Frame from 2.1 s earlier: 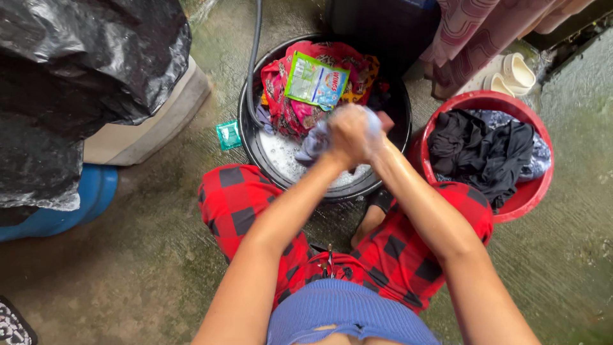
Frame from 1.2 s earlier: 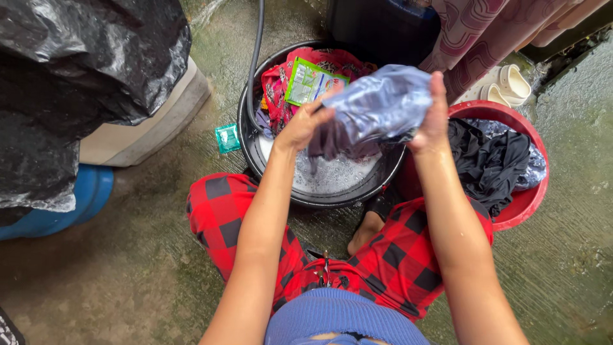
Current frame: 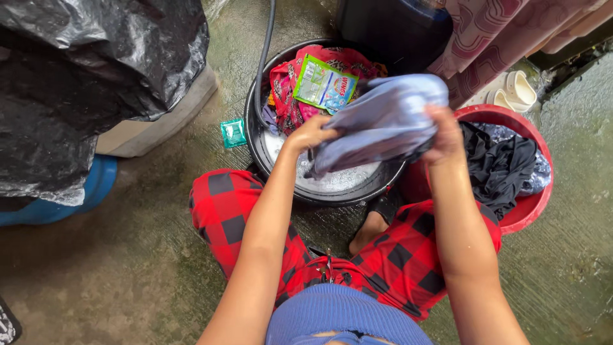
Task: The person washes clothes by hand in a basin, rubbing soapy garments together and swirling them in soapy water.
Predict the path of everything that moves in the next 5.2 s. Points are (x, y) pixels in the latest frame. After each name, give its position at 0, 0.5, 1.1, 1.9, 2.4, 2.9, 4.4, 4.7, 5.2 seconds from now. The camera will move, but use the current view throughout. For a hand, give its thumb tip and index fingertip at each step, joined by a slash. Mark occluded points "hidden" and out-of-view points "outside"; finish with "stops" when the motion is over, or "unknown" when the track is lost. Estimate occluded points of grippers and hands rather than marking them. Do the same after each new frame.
light blue garment: (385, 121) (353, 120) (357, 138) (356, 153) (379, 137) (351, 128) (323, 176) (300, 189) (311, 180)
left hand: (349, 133)/(353, 109) (379, 120)/(370, 121) (350, 149)/(350, 113) (352, 133)/(339, 132) (334, 145)/(346, 128) (374, 134)/(361, 132) (304, 177)/(294, 153) (311, 206)/(307, 178) (309, 192)/(307, 169)
right hand: (423, 107)/(404, 97) (367, 112)/(352, 117) (365, 129)/(359, 128) (360, 125)/(351, 134) (439, 99)/(397, 102) (360, 121)/(343, 129) (344, 174)/(345, 163) (317, 202)/(319, 186) (331, 175)/(333, 165)

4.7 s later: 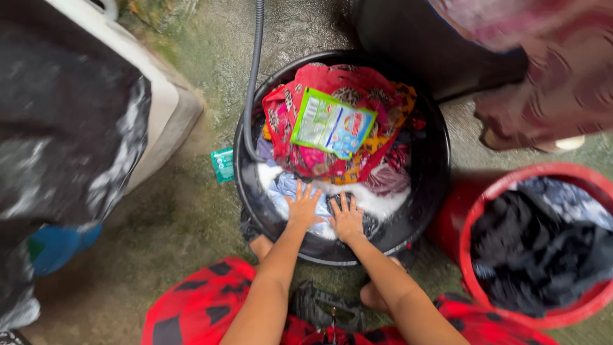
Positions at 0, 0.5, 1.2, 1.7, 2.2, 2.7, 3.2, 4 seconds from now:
light blue garment: (311, 203) (324, 196) (318, 196) (377, 231) (360, 215) (379, 206) (387, 235) (382, 207)
left hand: (323, 224)/(320, 190) (322, 207)/(320, 179) (334, 201)/(331, 169) (383, 220)/(386, 194) (346, 163)/(346, 159) (383, 204)/(381, 161) (457, 259)/(442, 238) (394, 183)/(398, 179)
right hand: (330, 220)/(333, 200) (349, 194)/(351, 181) (328, 205)/(332, 201) (429, 193)/(400, 192) (384, 189)/(369, 196) (388, 201)/(381, 177) (418, 204)/(422, 212) (379, 195)/(373, 181)

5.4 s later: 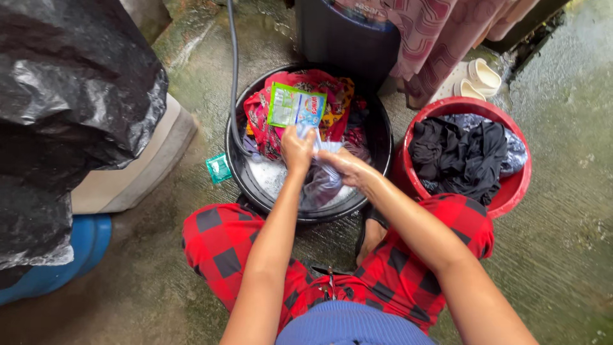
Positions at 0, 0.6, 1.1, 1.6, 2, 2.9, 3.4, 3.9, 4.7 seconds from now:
light blue garment: (321, 168) (346, 137) (330, 156) (321, 151) (320, 146) (330, 163) (324, 170) (337, 148) (334, 165)
left hand: (313, 130)/(301, 125) (319, 159)/(314, 137) (329, 132)/(323, 135) (310, 127)/(313, 122) (314, 125)/(313, 112) (341, 144)/(335, 138) (304, 174)/(304, 156) (312, 140)/(324, 128) (319, 180)/(322, 171)
right hand: (317, 157)/(315, 158) (377, 113)/(357, 109) (325, 143)/(315, 149) (326, 179)/(323, 174) (329, 152)/(323, 152) (330, 151)/(320, 154) (325, 157)/(320, 154) (378, 113)/(342, 125) (337, 145)/(332, 141)

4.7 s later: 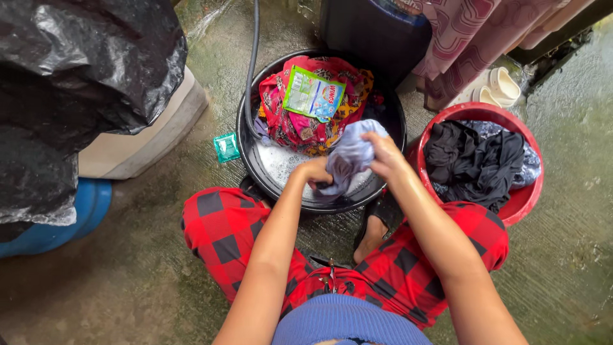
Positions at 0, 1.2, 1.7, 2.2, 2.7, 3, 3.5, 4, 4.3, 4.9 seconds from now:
light blue garment: (350, 155) (358, 140) (353, 139) (373, 134) (352, 155) (346, 149) (344, 168) (318, 181) (310, 195) (323, 183)
left hand: (332, 169)/(336, 161) (357, 107)/(360, 102) (352, 149)/(358, 138) (334, 130)/(339, 108) (343, 123)/(337, 125) (342, 130)/(343, 109) (369, 141)/(372, 136) (297, 162)/(285, 155) (310, 207)/(295, 183) (320, 197)/(304, 166)
right hand: (357, 135)/(352, 131) (383, 137)/(358, 120) (365, 118)/(356, 111) (426, 94)/(391, 96) (358, 129)/(347, 131) (352, 137)/(345, 131) (379, 137)/(356, 142) (331, 173)/(336, 176) (310, 200)/(321, 194) (320, 160)/(319, 167)

